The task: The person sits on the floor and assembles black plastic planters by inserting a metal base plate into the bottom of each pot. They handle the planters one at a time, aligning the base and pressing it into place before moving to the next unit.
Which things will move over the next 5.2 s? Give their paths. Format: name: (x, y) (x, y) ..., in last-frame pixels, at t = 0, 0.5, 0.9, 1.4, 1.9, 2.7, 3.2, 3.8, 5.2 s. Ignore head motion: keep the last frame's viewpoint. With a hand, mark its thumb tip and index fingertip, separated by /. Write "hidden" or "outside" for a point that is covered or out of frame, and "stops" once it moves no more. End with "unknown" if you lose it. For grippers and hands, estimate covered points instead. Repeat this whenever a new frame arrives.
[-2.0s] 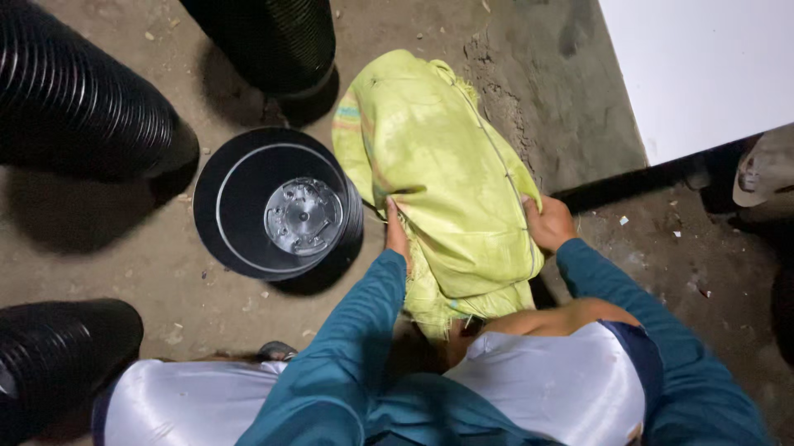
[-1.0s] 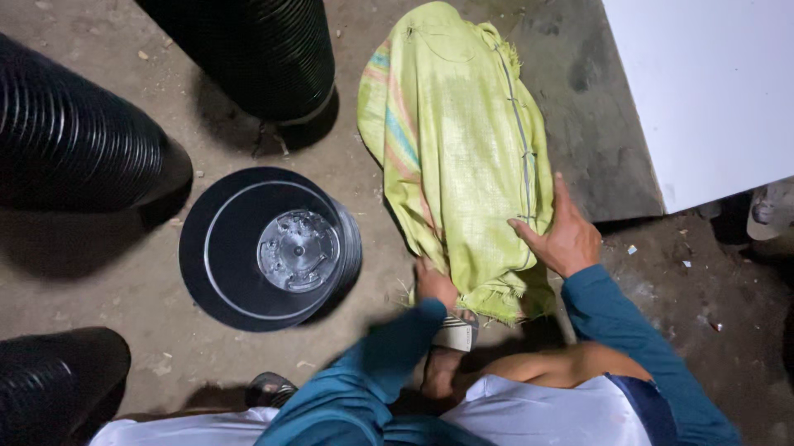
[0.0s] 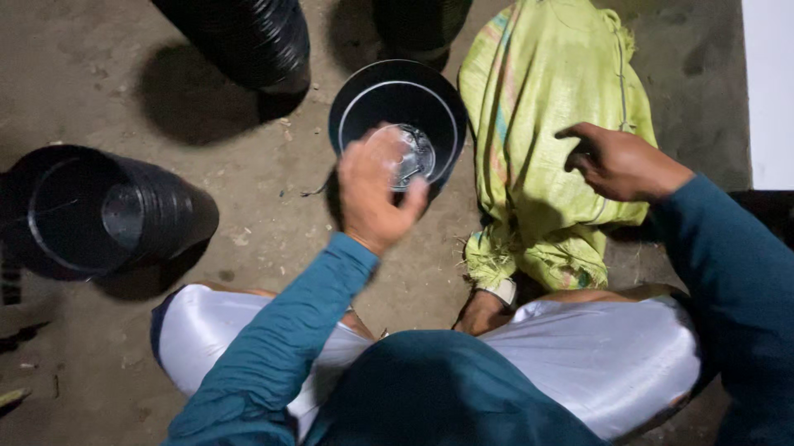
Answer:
short stack of black pots: (399, 142) (402, 142) (390, 138) (377, 133) stops
black plastic planter pot: (397, 126) (406, 127) (400, 125) (385, 106) (382, 110) (363, 85) (361, 84) (362, 85) (402, 83)
small pointed metal hand tool: hidden hidden hidden hidden (441, 203) (419, 144) (419, 142) (423, 142) (509, 93)
left hand: (417, 186)/(402, 148) (338, 152)/(359, 152) (326, 137)/(358, 135) (384, 160)/(372, 135) (403, 166)/(400, 162) (385, 137)/(387, 126) (387, 136)/(390, 121) (395, 141)/(399, 122) (421, 183)/(438, 167)
right hand: (575, 160)/(562, 136) (472, 121)/(467, 129) (462, 148)/(460, 132) (475, 142)/(467, 153) (435, 215)/(439, 205) (409, 147)/(412, 130) (409, 143)/(412, 127) (412, 144)/(417, 129) (490, 102)/(497, 96)

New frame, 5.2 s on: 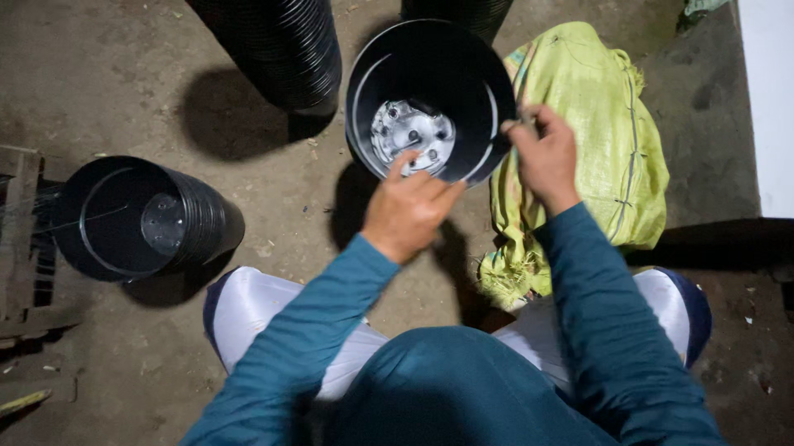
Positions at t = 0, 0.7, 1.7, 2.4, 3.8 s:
black plastic planter pot: (429, 105) (421, 112) (406, 99) (420, 103) (470, 137)
small pointed metal hand tool: (526, 118) (511, 114) (457, 149) (473, 153) (603, 66)
left hand: (445, 195)/(461, 181) (435, 160)/(442, 146) (436, 145)/(440, 132) (443, 157)/(455, 140) (462, 216)/(474, 201)
right hand: (508, 125)/(514, 120) (510, 121)/(502, 99) (451, 152)/(456, 142) (479, 158)/(476, 152) (592, 68)/(592, 90)

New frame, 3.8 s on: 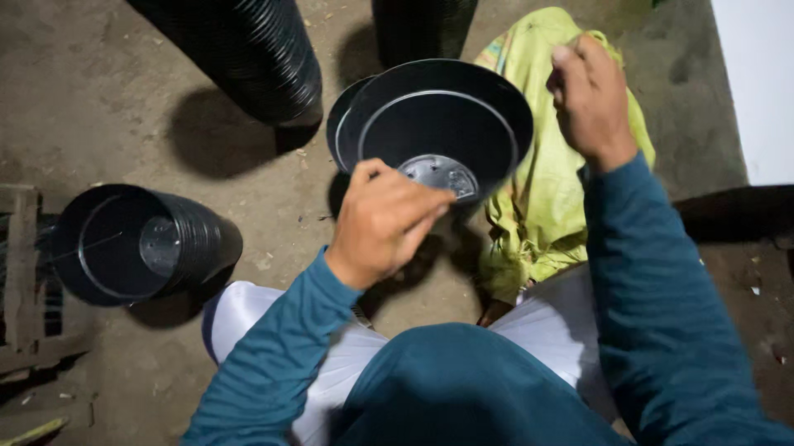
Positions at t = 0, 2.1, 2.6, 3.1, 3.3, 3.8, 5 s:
black plastic planter pot: (372, 126) (372, 126) (386, 131) (383, 125) (362, 114) (386, 113) (392, 118)
small pointed metal hand tool: (564, 52) (496, 137) (501, 127) (480, 138) (455, 142) (435, 147) (451, 165)
right hand: (554, 55)/(557, 76) (497, 144)/(496, 137) (502, 134)/(504, 129) (475, 145)/(478, 136) (453, 149)/(452, 136) (431, 153)/(435, 137) (442, 167)/(455, 162)

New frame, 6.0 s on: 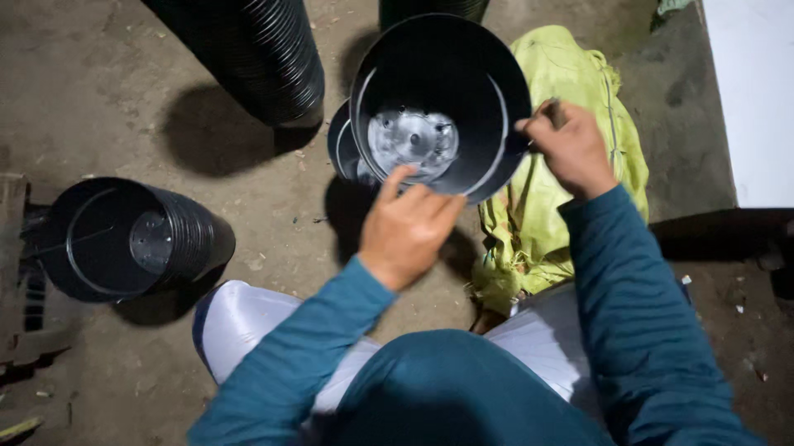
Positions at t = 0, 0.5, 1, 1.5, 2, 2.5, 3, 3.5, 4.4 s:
black plastic planter pot: (439, 111) (464, 153) (423, 143) (395, 132) (399, 131) (400, 133) (399, 135) (465, 169) (493, 196)
small pointed metal hand tool: (555, 114) (572, 96) (567, 87) (437, 173) (442, 170) (453, 184) (512, 190) (562, 114) (570, 102)
left hand: (445, 213)/(458, 194) (429, 251)/(445, 238) (427, 232)/(438, 218) (416, 172)/(416, 158) (422, 167)/(423, 155) (440, 183)/(444, 168) (428, 182)/(433, 170) (475, 269)/(495, 246) (453, 284)/(463, 273)
right hand: (524, 124)/(531, 127) (545, 100)/(546, 115) (567, 94)/(559, 98) (437, 178)/(439, 163) (442, 178)/(445, 161) (444, 184)/(457, 182) (517, 188)/(503, 187) (535, 120)/(544, 128) (544, 100)/(550, 122)

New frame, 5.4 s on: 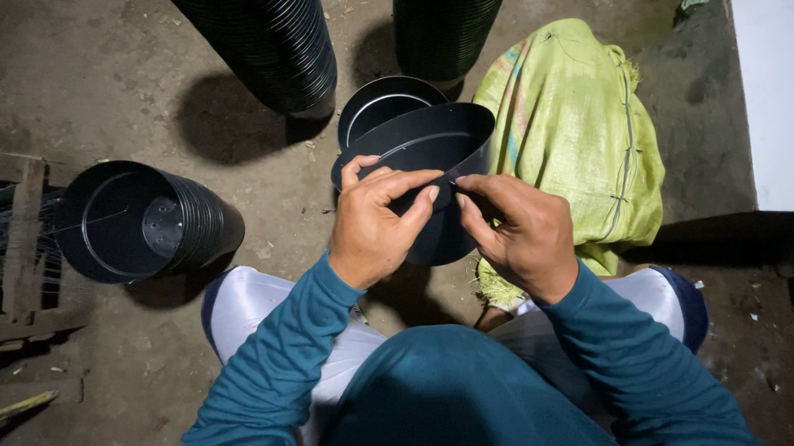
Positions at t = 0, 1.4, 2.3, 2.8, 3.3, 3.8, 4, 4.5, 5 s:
black plastic planter pot: (392, 124) (392, 124) (381, 116) (416, 129) (419, 128) (422, 127) (428, 129) (420, 115) (502, 160)
small pointed metal hand tool: (463, 191) (505, 153) (497, 146) (454, 149) (456, 155) (465, 166) (470, 164) (528, 136) (611, 97)
right hand: (462, 200)/(465, 181) (503, 161)/(504, 152) (493, 152)/(496, 142) (455, 159)/(458, 141) (455, 161)/(458, 147) (459, 170)/(467, 157) (474, 170)/(478, 159) (499, 141)/(504, 147) (577, 111)/(589, 119)

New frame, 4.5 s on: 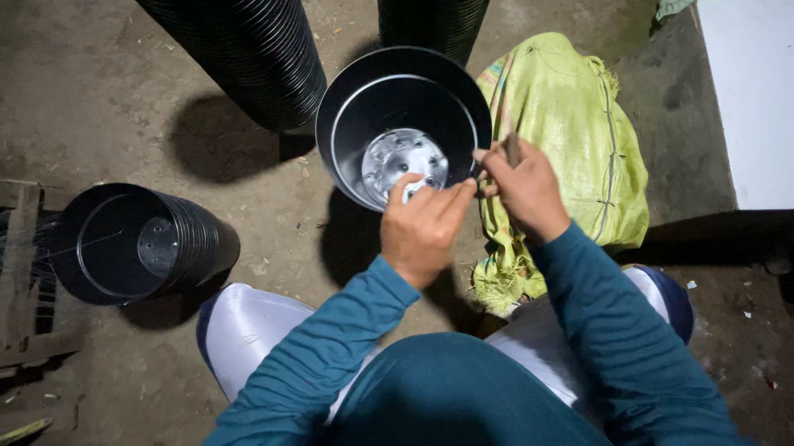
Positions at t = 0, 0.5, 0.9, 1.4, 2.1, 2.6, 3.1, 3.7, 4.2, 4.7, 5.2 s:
black plastic planter pot: (404, 131) (483, 172) (395, 157) (388, 149) (388, 143) (397, 141) (403, 145) (476, 203) (395, 183) (401, 193) (404, 186)
small pointed metal hand tool: (512, 147) (590, 108) (518, 128) (437, 181) (445, 193) (451, 193) (521, 146) (553, 119) (510, 144) (436, 202) (452, 208)
left hand: (457, 202)/(468, 178) (420, 261)/(443, 249) (417, 199)/(421, 184) (413, 183)/(410, 169) (427, 203)/(432, 187) (424, 202)/(429, 187) (452, 229)/(462, 204) (435, 294)/(451, 280) (422, 209)/(423, 194) (416, 200)/(418, 187) (437, 209)/(440, 190)
right hand: (485, 152)/(491, 158) (558, 122)/(570, 129) (513, 139)/(509, 127) (437, 191)/(439, 172) (438, 205)/(449, 196) (455, 203)/(452, 193) (491, 153)/(497, 163) (524, 137)/(535, 144) (508, 152)/(508, 146) (438, 211)/(441, 195) (451, 224)/(454, 205)

